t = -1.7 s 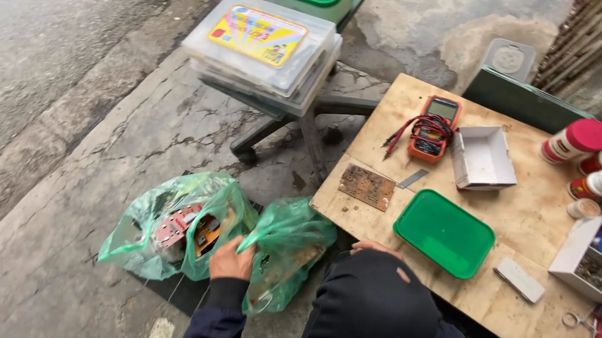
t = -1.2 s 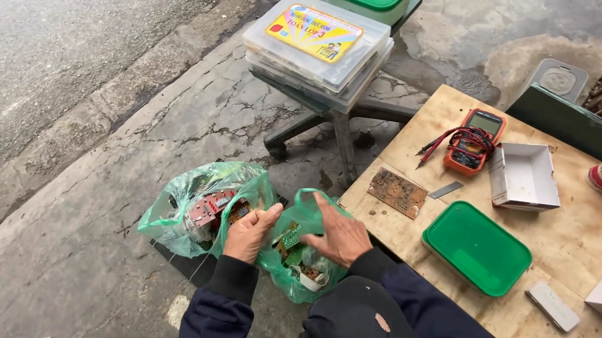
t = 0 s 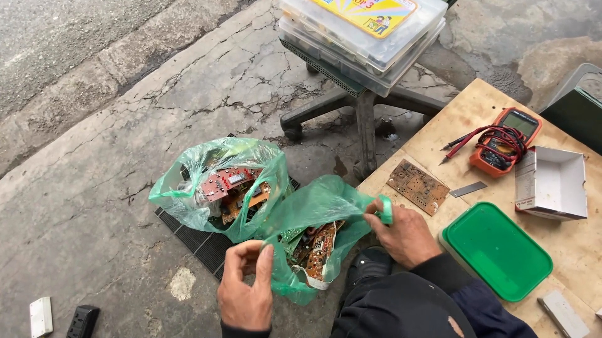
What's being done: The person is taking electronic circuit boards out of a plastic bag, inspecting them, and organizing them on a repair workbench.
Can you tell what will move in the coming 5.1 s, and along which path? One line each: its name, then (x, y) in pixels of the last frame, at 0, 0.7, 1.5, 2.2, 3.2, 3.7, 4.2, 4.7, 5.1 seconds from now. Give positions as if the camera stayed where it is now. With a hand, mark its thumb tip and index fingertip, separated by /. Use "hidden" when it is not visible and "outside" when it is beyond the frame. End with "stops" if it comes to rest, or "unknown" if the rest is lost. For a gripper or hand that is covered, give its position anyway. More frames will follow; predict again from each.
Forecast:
green plastic bag: (309, 235) (310, 234) (312, 239) (314, 235) (308, 235) (308, 234) (318, 231) (323, 224) (323, 224)
brown circuit board with two-digit display: (320, 250) (316, 243) (314, 250) (322, 260) (341, 250) (342, 250) (332, 248) (514, 209) (512, 239)
left hand: (269, 251)/(262, 248) (314, 263)/(295, 260) (303, 275)/(289, 240) (305, 294)/(285, 251) (320, 301)/(278, 243) (321, 298)/(287, 246) (302, 288)/(283, 251) (423, 237)/(448, 193) (360, 241)/(361, 241)
right hand: (369, 217)/(371, 219) (375, 240)/(360, 218) (385, 243)/(373, 229) (393, 232)/(380, 223) (395, 228)/(390, 228) (396, 228)/(392, 226) (401, 223)/(382, 216) outside/(582, 195) (553, 267)/(556, 264)

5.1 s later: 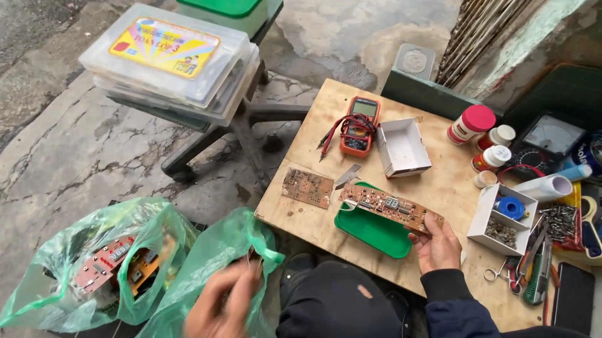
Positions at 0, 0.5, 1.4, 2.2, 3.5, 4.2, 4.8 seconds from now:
green plastic bag: (216, 268) (219, 288) (200, 280) (183, 292) (190, 275) (197, 265) (192, 256)
brown circuit board with two-digit display: (391, 207) (363, 216) stops
dark red circuit board with coil and green back: hidden (246, 275) (246, 275) (248, 272) (210, 332) (247, 271) (344, 158)
left hand: (253, 274)/(257, 273) (218, 282)/(221, 269) (232, 275)/(226, 263) (243, 282)/(238, 273) (195, 325)/(205, 301) (221, 266)/(228, 247) (337, 172)/(347, 143)
right hand: (425, 217)/(428, 213) (362, 227)/(355, 220) (258, 261)/(270, 264) (263, 267)/(266, 270) (283, 253)/(284, 258) (293, 246)/(296, 252) (375, 157)/(365, 147)

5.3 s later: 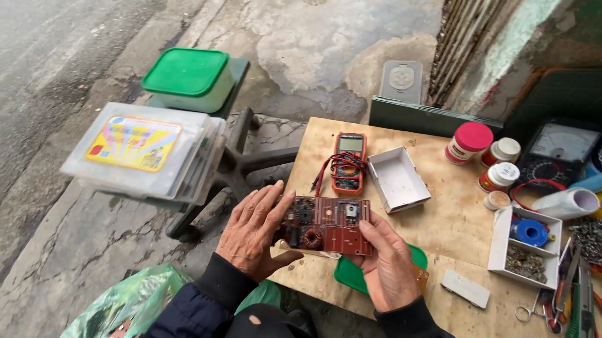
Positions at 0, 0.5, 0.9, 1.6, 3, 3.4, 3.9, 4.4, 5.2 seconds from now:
dark red circuit board with coil and green back: (325, 225) (303, 249) (303, 255) (301, 255) (272, 281) (276, 281) (281, 283) (278, 280) (276, 284)
left hand: (302, 256)/(292, 195) (244, 268)/(251, 246) (254, 277)/(257, 258) (252, 277)/(254, 259) (274, 289)/(281, 287) (283, 297)/(274, 289) (278, 291)/(272, 281) (276, 283)/(269, 268) (281, 290)/(276, 278)
right hand: (363, 224)/(358, 208) (348, 242)/(345, 225) (344, 247)/(340, 233) (342, 248)/(335, 234) (279, 288)/(279, 280) (282, 288)/(287, 283) (295, 279)/(303, 274) (292, 290)/(297, 282) (286, 287)/(291, 267)

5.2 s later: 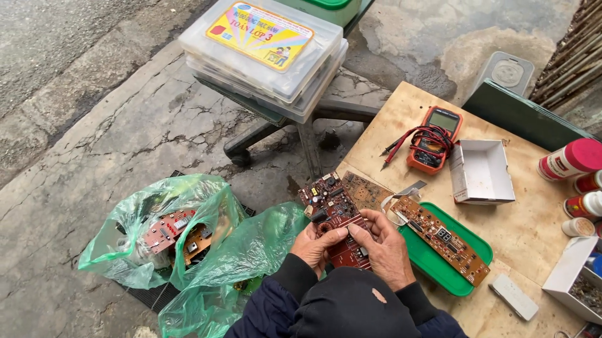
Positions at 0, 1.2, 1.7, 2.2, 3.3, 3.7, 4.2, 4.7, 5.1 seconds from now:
green plastic bag: (235, 268) (235, 268) (235, 268) (235, 268) (247, 272) (260, 269) (260, 260) (255, 261) (245, 266)
dark red circuit board with coil and green back: (337, 223) (378, 121) (395, 110) (400, 105) stops
left hand: (343, 230)/(333, 220) (379, 127)/(372, 115) (387, 114)/(383, 106) (318, 119)/(333, 91) (301, 285)/(271, 244) (297, 276)/(295, 271) (276, 260)/(255, 258) (258, 262)/(249, 265) (284, 247)/(271, 245)

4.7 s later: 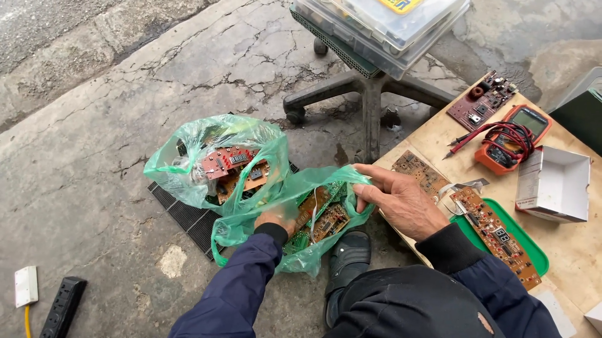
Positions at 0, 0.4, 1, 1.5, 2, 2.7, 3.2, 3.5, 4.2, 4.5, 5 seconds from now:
green plastic bag: (299, 218) (303, 217) (309, 224) (332, 222) (353, 190) stops
long tan circuit board with green back and ribbon cable: hidden hidden (296, 219) (356, 230) (570, 202) (527, 216) (471, 190) (466, 190) (469, 185) (463, 180) (457, 191)
left hand: (296, 221)/(284, 223) (322, 215)/(308, 210) (311, 230)/(308, 225) (349, 247)/(351, 202) (592, 247)/outside (515, 215)/(504, 201) (468, 190)/(457, 189) (456, 186)/(446, 187) (453, 184)/(444, 164) (454, 188)/(450, 171) (449, 195)/(441, 180)
right hand: (358, 188)/(351, 165) (358, 187)/(351, 167) (361, 189)/(355, 169) (392, 221)/(383, 203) (587, 274)/(576, 243) (564, 278)/(559, 258) (511, 240)/(505, 229) (514, 235)/(505, 223) (515, 248)/(510, 231) (521, 247)/(506, 226) (548, 249)/(520, 235)

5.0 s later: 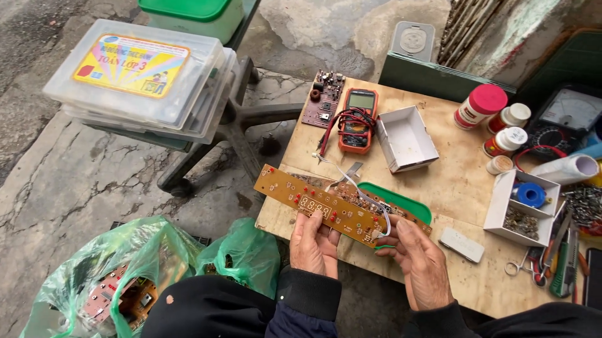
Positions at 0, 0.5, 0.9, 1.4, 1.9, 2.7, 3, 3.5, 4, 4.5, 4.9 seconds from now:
long tan circuit board with green back and ribbon cable: (322, 207) (340, 214) (341, 215) (341, 214) (342, 214) (343, 215) (343, 216) (338, 218) (317, 204) (306, 202) (267, 191)
left hand: (319, 213)/(311, 199) (339, 221)/(333, 214) (341, 223)/(335, 213) (340, 225)/(322, 216) (342, 224)/(336, 213) (346, 229)/(341, 218) (346, 231)/(334, 219) (336, 229)/(314, 226) (318, 217)/(311, 210) (312, 216)/(305, 203) (277, 206)/(266, 191)
right hand: (401, 224)/(386, 215) (409, 228)/(407, 219) (409, 228)/(407, 219) (408, 227)/(407, 220) (408, 228)/(406, 220) (410, 228)/(409, 221) (411, 228)/(410, 218) (409, 230)/(421, 208) (450, 221)/(442, 202) (456, 221)/(444, 216) (445, 214)/(432, 191)

